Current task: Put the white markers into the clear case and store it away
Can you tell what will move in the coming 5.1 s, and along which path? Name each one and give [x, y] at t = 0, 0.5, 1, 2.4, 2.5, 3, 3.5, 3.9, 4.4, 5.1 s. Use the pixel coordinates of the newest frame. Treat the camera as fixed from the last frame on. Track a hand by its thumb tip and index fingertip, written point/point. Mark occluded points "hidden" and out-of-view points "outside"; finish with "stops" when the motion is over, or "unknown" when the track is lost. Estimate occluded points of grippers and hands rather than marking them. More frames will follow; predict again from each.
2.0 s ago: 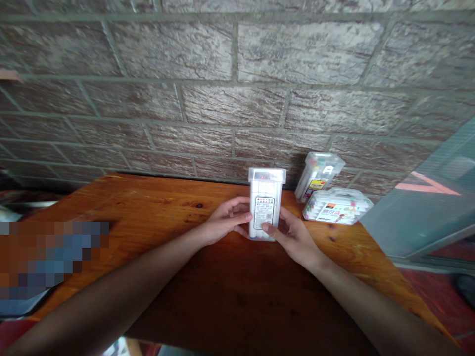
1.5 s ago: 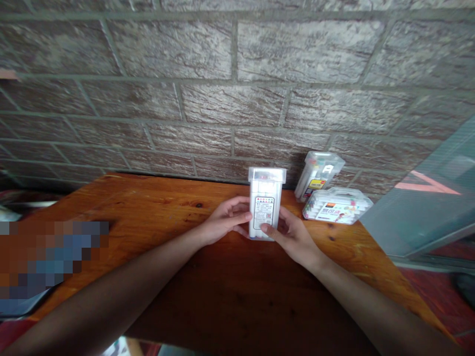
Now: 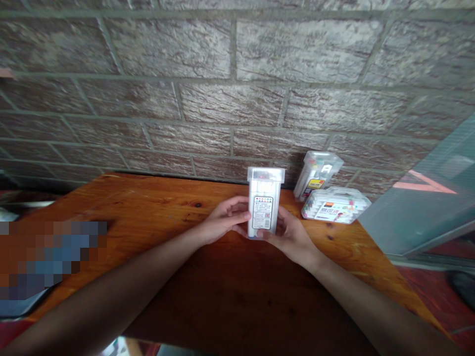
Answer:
left hand: [252, 217]/[256, 204] [251, 217]/[255, 204] [251, 217]/[255, 205] [252, 217]/[255, 204] [252, 217]/[255, 205] [251, 217]/[255, 203] [255, 218]/[256, 202] [253, 214]/[259, 207] [256, 227]/[259, 207] [253, 216]/[254, 200]
right hand: [257, 233]/[259, 209] [257, 233]/[259, 208] [258, 233]/[259, 209] [260, 229]/[259, 211] [261, 229]/[260, 211] [265, 227]/[263, 202] [259, 232]/[266, 199] [257, 236]/[265, 205] [259, 239]/[260, 207] [258, 239]/[262, 202]

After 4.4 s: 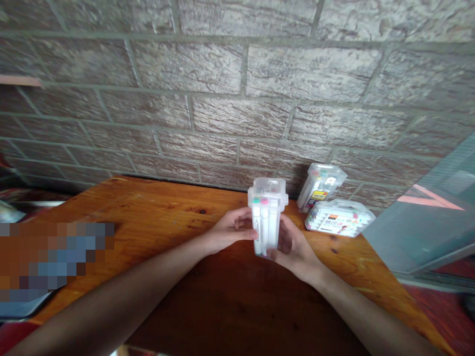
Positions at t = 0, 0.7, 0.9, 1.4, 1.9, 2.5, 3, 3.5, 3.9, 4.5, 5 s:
tall clear plastic case of white markers: [267, 217] [261, 213] [259, 212] [262, 213] [267, 216] [264, 218] [261, 218] [265, 215] [271, 218] [276, 223] [277, 223]
left hand: [261, 237]/[264, 217] [258, 225]/[259, 209] [256, 222]/[258, 208] [259, 227]/[257, 209] [263, 234]/[258, 220] [263, 239]/[263, 218] [266, 238]/[260, 213] [265, 238]/[256, 213] [266, 244]/[258, 216] [270, 248]/[262, 220] [270, 248]/[262, 219]
right hand: [264, 249]/[265, 217] [263, 249]/[266, 211] [263, 251]/[267, 210] [261, 249]/[264, 210] [259, 252]/[262, 228] [266, 252]/[265, 226] [273, 244]/[267, 226] [295, 189]/[286, 185] [275, 202]/[271, 195] [283, 208]/[282, 215] [288, 211]/[287, 211]

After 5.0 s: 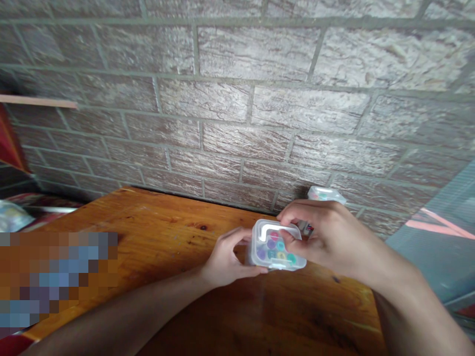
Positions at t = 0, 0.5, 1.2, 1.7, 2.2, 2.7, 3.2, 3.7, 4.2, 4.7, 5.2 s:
right hand: [286, 236]/[284, 235] [294, 234]/[288, 244] [296, 237]/[293, 247] [295, 240]/[288, 247] [293, 238]/[287, 245] [295, 247]/[292, 252] [297, 261]/[289, 252] [294, 244]/[287, 240] [294, 241]/[286, 238] [294, 242]/[286, 237] [297, 254]/[290, 248]

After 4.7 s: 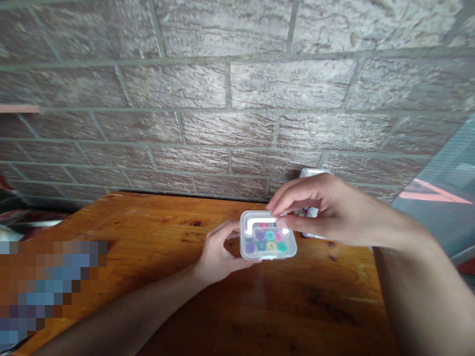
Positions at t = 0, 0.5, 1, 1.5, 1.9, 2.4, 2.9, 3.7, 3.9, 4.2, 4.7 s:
right hand: [279, 228]/[272, 224] [282, 241]/[276, 235] [283, 241]/[276, 237] [283, 240]/[277, 237] [284, 243]/[276, 240] [286, 256]/[278, 248] [286, 254]/[277, 247] [277, 232]/[268, 222] [278, 233]/[269, 224] [280, 214]/[271, 213] [286, 193]/[280, 188]

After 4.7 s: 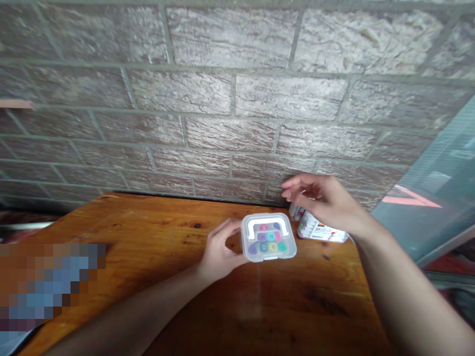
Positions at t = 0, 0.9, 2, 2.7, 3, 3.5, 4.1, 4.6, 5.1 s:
tall clear plastic case of white markers: [268, 237] [262, 238] [267, 233] [292, 213] [317, 201] [344, 192] [377, 180] [373, 173] [351, 191]
left hand: [259, 253]/[252, 228] [265, 255]/[257, 233] [265, 237]/[265, 233] [293, 209]/[289, 220] [315, 195]/[312, 208] [350, 188]/[342, 200] [384, 181]/[374, 187] [373, 173]/[371, 144] [351, 187]/[349, 172]
right hand: [288, 197]/[281, 193] [266, 269]/[260, 244] [275, 232]/[266, 234] [300, 205]/[289, 216] [334, 184]/[319, 195] [362, 153]/[346, 168] [392, 148]/[378, 155] [394, 153]/[390, 146] [366, 183]/[363, 168]

